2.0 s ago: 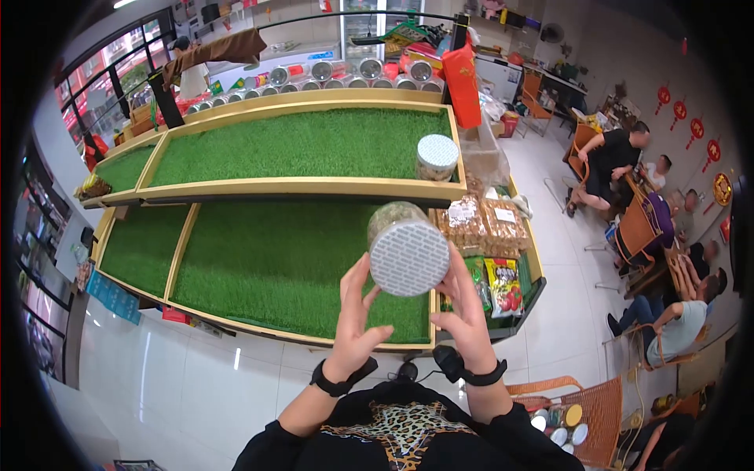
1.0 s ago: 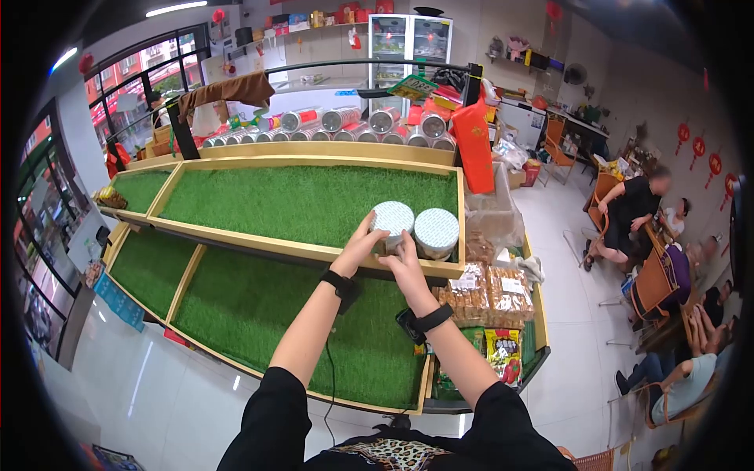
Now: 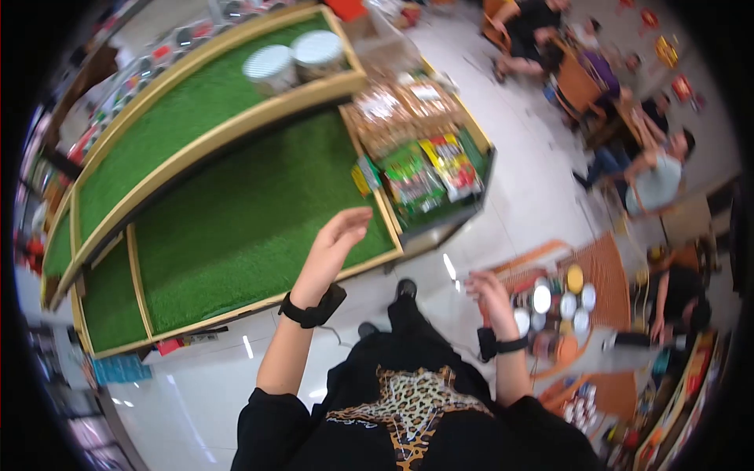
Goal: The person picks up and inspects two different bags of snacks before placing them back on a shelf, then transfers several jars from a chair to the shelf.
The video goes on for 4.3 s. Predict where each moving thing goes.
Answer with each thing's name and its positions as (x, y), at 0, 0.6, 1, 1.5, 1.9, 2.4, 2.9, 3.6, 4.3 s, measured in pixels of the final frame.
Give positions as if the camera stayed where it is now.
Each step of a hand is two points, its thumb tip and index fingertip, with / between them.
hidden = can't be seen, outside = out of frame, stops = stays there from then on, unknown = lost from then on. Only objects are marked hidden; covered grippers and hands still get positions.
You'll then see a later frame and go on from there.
clear jar with patterned silver lid: (518, 323) (518, 323) (518, 323) (516, 322) (519, 292) (459, 109) outside (306, 29) (306, 29)
left hand: (363, 231)/(370, 213) (505, 306)/(505, 302) (504, 320)/(496, 316) (507, 326)/(508, 315) (510, 296)/(510, 287) (433, 158)/(424, 96) (282, 12)/outside (288, 27)/(290, 26) (530, 215)/(530, 217)
right hand: (476, 282)/(472, 274) (517, 332)/(516, 329) (514, 334)/(520, 333) (516, 330)/(518, 326) (520, 304)/(524, 303) (467, 134)/(489, 109) outside (336, 35)/(346, 27) (532, 262)/(531, 260)

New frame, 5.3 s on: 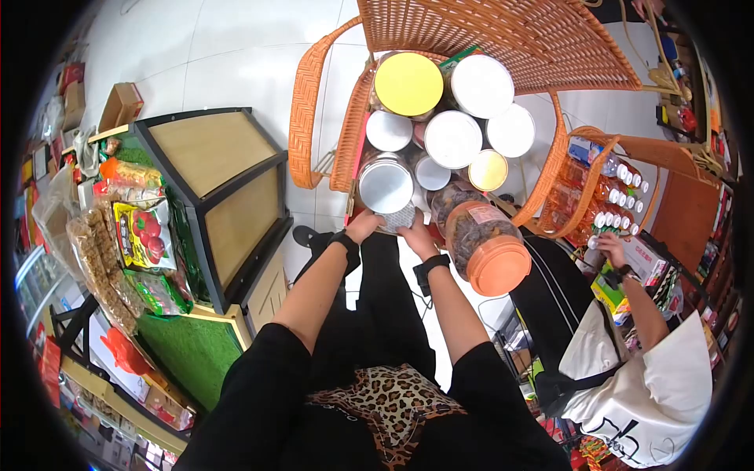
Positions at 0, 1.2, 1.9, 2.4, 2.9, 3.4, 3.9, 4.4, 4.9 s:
clear jar with patterned silver lid: (396, 217) (103, 446) (113, 448) (107, 423) stops
large jar with orange lid: (483, 241) (483, 241) (483, 241) (483, 241) (483, 241) (483, 241) (483, 241) (490, 246) (452, 296)
left hand: (383, 224)/(385, 213) (158, 470)/(122, 457) (129, 459)/(117, 454) (118, 442)/(115, 427) (141, 463)/(121, 440) (163, 432)/(165, 412) (328, 450)/(351, 417) (471, 294)/(464, 230) (402, 355)/(415, 296)

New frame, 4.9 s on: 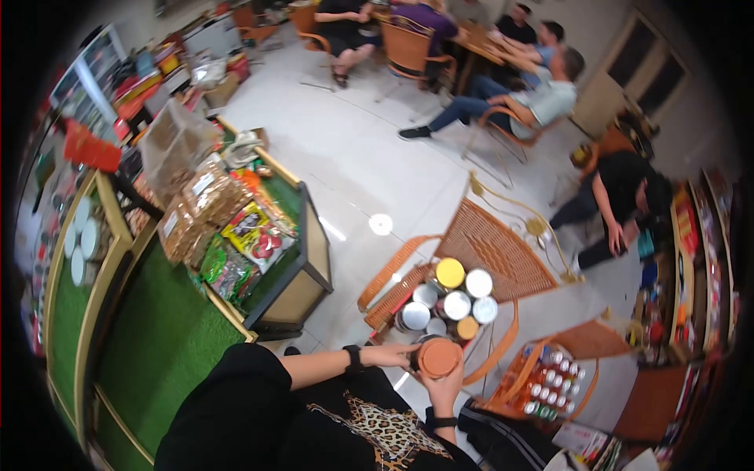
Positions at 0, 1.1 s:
large jar with orange lid: (438, 357) (100, 351)
left hand: (408, 368)/(423, 347) (117, 398)/(97, 363)
right hand: (420, 371)/(457, 351) (109, 373)/(89, 330)

